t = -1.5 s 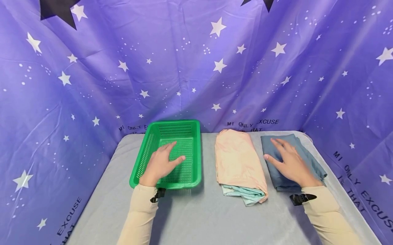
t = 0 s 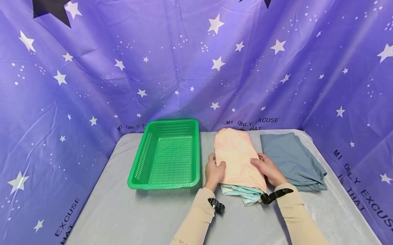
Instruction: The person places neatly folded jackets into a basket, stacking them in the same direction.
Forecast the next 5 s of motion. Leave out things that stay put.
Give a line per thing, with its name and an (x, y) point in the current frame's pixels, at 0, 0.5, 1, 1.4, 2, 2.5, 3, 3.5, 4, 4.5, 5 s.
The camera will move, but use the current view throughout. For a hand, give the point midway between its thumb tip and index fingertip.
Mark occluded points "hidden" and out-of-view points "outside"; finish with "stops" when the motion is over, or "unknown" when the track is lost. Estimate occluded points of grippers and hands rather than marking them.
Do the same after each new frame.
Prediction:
stack of folded pink and mint jackets: (238, 163) (238, 163) (238, 163) (237, 162) (238, 162) (238, 161) (237, 157) (234, 154) (231, 151) (223, 147) (214, 144)
left hand: (221, 157) (224, 156) (230, 159) (231, 156) (231, 155) (232, 154) (230, 150) (226, 148) (221, 144) (213, 138) (204, 135)
right hand: (256, 157) (250, 158) (251, 158) (250, 158) (250, 157) (252, 155) (252, 152) (249, 149) (246, 145) (239, 140) (231, 138)

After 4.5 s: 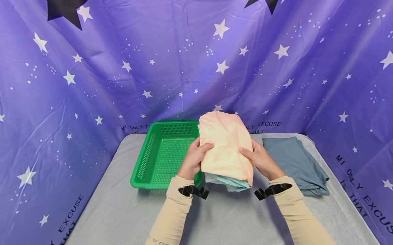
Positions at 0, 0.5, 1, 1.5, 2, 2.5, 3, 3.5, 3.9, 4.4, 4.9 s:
stack of folded pink and mint jackets: (226, 148) (217, 145) (210, 143) (201, 142) (192, 143) (180, 147) (176, 149) (175, 152) (175, 155) (175, 157) (176, 158)
left hand: (216, 140) (207, 136) (199, 134) (191, 133) (182, 132) (171, 136) (167, 140) (167, 142) (168, 150) (167, 154) (167, 157)
right hand: (242, 142) (233, 140) (226, 136) (218, 135) (208, 136) (196, 140) (191, 142) (190, 143) (191, 145) (189, 151) (188, 159)

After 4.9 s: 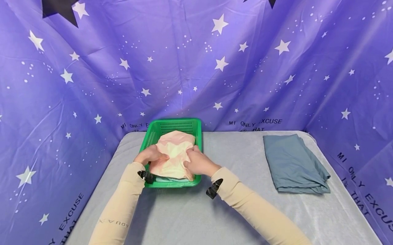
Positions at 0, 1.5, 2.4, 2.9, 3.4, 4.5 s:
left hand: (166, 155) (167, 142) (224, 147) (254, 161) (270, 169) (278, 166)
right hand: (187, 158) (194, 155) (266, 145) (295, 151) (313, 157) (315, 167)

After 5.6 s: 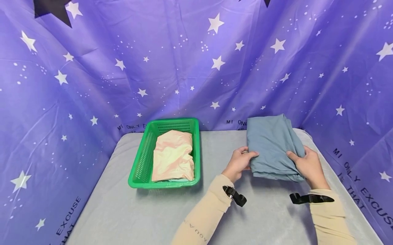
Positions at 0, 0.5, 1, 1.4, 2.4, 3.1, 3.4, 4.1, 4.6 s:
folded gray-blue jacket: (274, 148) (263, 145) (251, 146) (240, 144) (211, 145) (189, 144) (182, 144) (174, 147) (173, 151)
left hand: (262, 152) (251, 147) (238, 146) (227, 146) (197, 148) (176, 147) (168, 147) (161, 148) (158, 150)
right hand: (294, 149) (283, 146) (270, 145) (259, 143) (229, 147) (208, 147) (201, 146) (194, 146) (192, 148)

